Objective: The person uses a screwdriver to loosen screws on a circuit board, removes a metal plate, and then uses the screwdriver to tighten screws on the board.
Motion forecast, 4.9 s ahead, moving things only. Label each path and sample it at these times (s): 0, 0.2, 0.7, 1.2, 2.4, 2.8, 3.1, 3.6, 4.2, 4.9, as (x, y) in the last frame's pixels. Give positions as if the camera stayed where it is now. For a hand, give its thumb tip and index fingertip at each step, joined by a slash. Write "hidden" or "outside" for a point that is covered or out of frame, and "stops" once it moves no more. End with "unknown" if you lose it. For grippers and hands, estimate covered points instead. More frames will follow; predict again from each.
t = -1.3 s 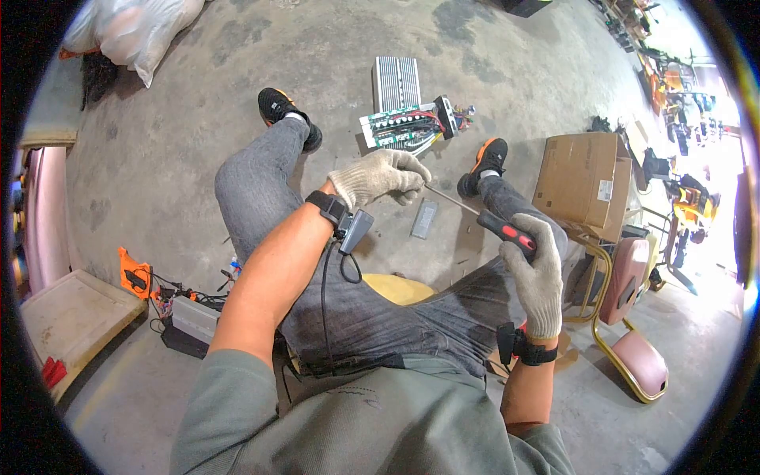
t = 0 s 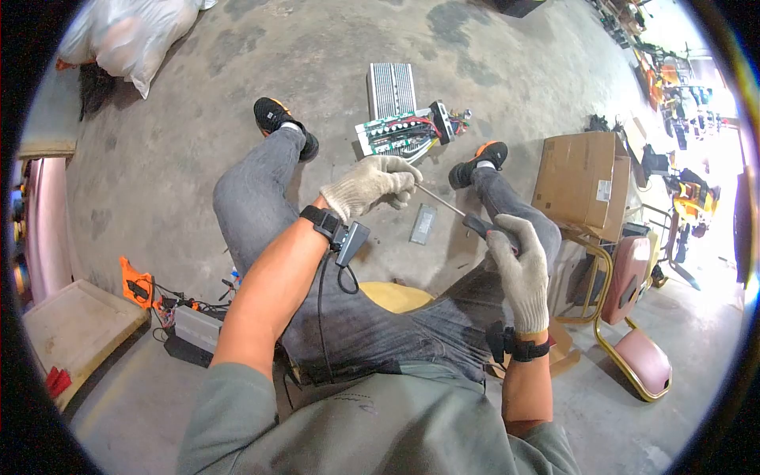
red and black handled screwdriver: (473, 222) (468, 220) (487, 181) (474, 146) (443, 141) (437, 141) stops
left hand: (411, 179)/(417, 180) (409, 171)/(415, 172) (401, 155)/(405, 159) (423, 152)/(428, 154) (420, 142)/(426, 143) stops
right hand: (491, 241)/(499, 222) (484, 244)/(489, 217) (498, 205)/(503, 186) (484, 156)/(489, 148) (448, 137)/(447, 124) (442, 134)/(440, 122) (441, 134)/(435, 120) (435, 126)/(433, 108) stops

